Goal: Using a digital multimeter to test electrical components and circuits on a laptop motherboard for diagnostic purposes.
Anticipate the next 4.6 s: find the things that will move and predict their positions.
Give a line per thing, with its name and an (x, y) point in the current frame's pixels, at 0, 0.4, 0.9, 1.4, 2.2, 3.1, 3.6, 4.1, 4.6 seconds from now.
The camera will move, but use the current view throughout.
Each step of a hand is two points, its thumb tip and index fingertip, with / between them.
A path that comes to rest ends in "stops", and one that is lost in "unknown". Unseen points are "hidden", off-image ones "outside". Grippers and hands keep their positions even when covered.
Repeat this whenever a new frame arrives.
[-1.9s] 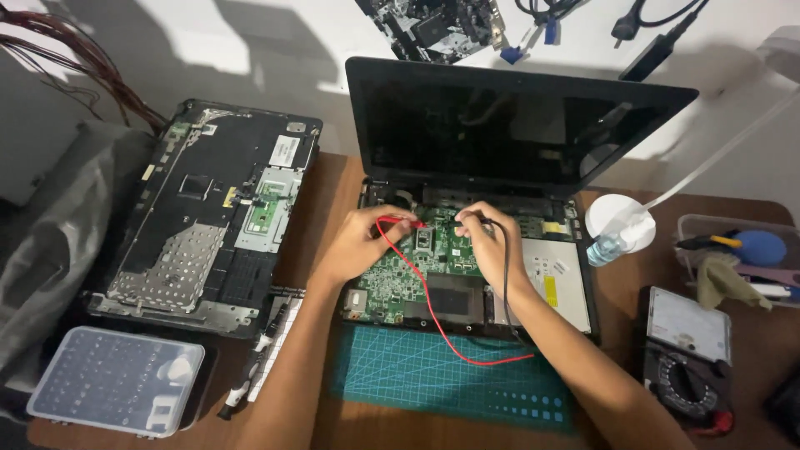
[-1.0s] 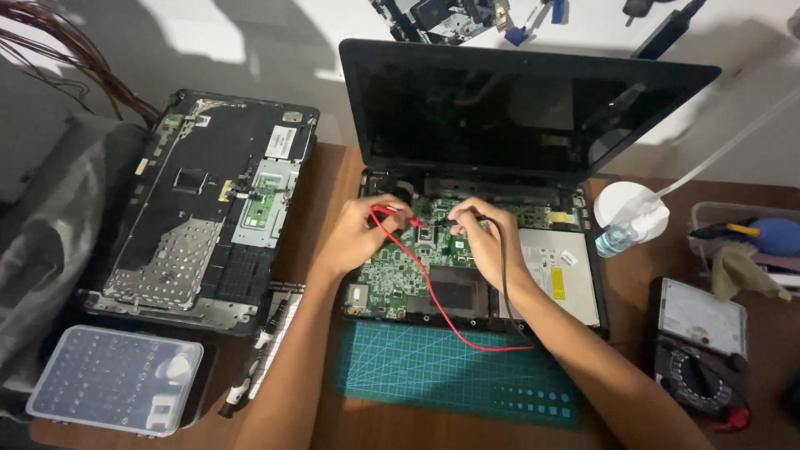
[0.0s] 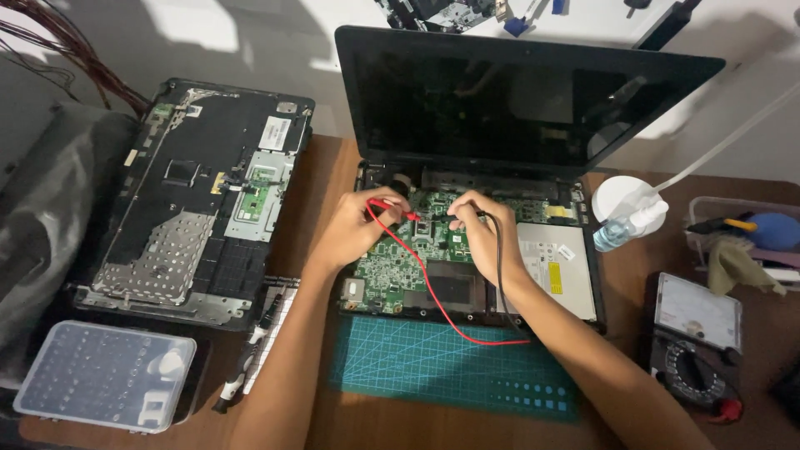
red multimeter probe: (395, 209) (395, 210) (397, 210) (396, 210) (397, 213) (395, 212) (393, 228) (395, 244) (398, 228)
black multimeter probe: (466, 215) (465, 216) (464, 217) (463, 218) (463, 218) (461, 218) (464, 221) (468, 235) (475, 220)
left hand: (403, 213)/(409, 216) (404, 211)/(412, 212) (404, 212)/(413, 211) (406, 209)/(413, 213) (407, 213)/(415, 215) (405, 215)/(415, 217) (415, 237)/(419, 225) (425, 262)/(420, 248) (419, 238)/(422, 230)
right hand: (463, 208)/(446, 216) (463, 208)/(448, 218) (464, 208)/(449, 219) (463, 210)/(447, 222) (458, 212)/(445, 221) (457, 215)/(440, 221) (453, 220)/(442, 223) (461, 230)/(449, 238) (464, 213)/(445, 214)

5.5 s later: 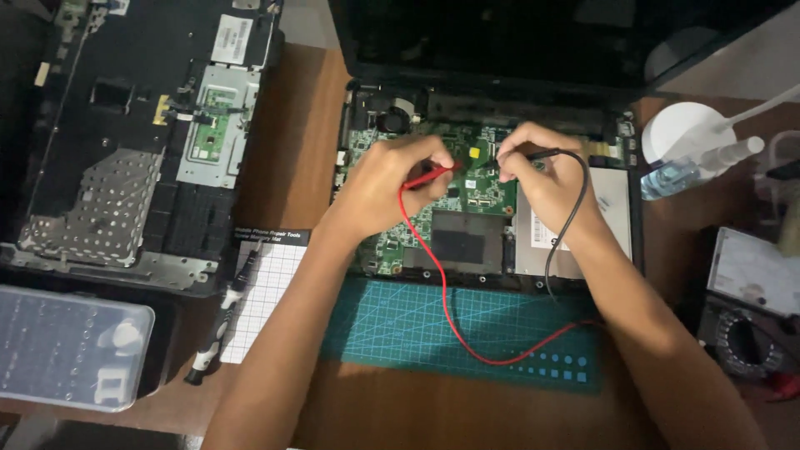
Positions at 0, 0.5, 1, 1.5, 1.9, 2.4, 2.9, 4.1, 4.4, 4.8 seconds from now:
black multimeter probe: (525, 157) (526, 160) (521, 159) (519, 160) (517, 161) (520, 162) (520, 163) (509, 155) stops
left hand: (449, 177)/(446, 175) (446, 186)/(443, 181) (455, 190)/(447, 187) (453, 192)/(449, 189) (457, 191)/(451, 188) (457, 193)/(446, 189) (459, 194)/(443, 188) (449, 163)/(452, 151) (445, 163)/(446, 156) (442, 165)/(446, 157)
right hand: (510, 159)/(497, 156) (504, 158)/(495, 161) (502, 161)/(494, 164) (499, 160)/(487, 166) (496, 160)/(491, 171) (500, 158)/(490, 172) (506, 155)/(499, 171) (486, 152)/(489, 149) (485, 150)/(475, 143) (484, 154)/(475, 145)

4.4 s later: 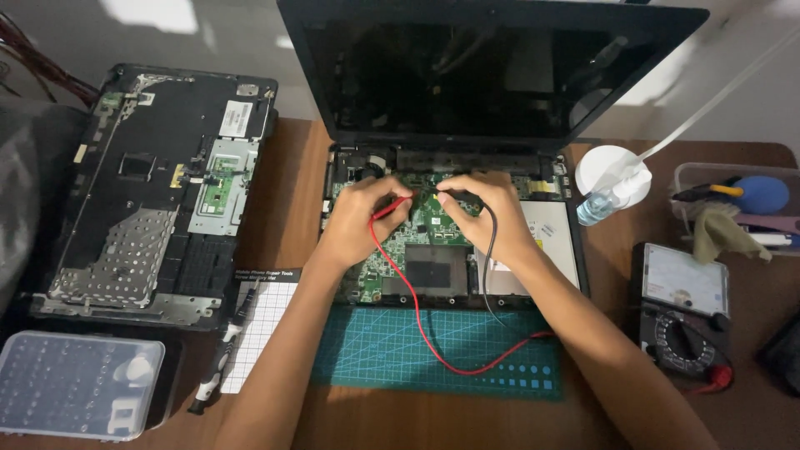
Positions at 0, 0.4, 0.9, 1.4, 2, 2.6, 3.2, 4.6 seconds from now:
black multimeter probe: (458, 195) (458, 195) (459, 196) (457, 197) (459, 198) (459, 199) (457, 200) (460, 212)
left hand: (411, 205)/(411, 199) (409, 207)/(411, 200) (411, 207)/(409, 202) (411, 211)/(408, 208) (414, 210)/(409, 213) (411, 208)/(409, 210) (412, 209)/(409, 210) (418, 228)/(408, 220)
right hand: (442, 192)/(433, 187) (443, 195)/(434, 189) (445, 193)/(437, 189) (443, 199)/(437, 194) (443, 198)/(438, 194) (443, 197)/(436, 194) (441, 201)/(440, 199) (447, 211)/(444, 217)

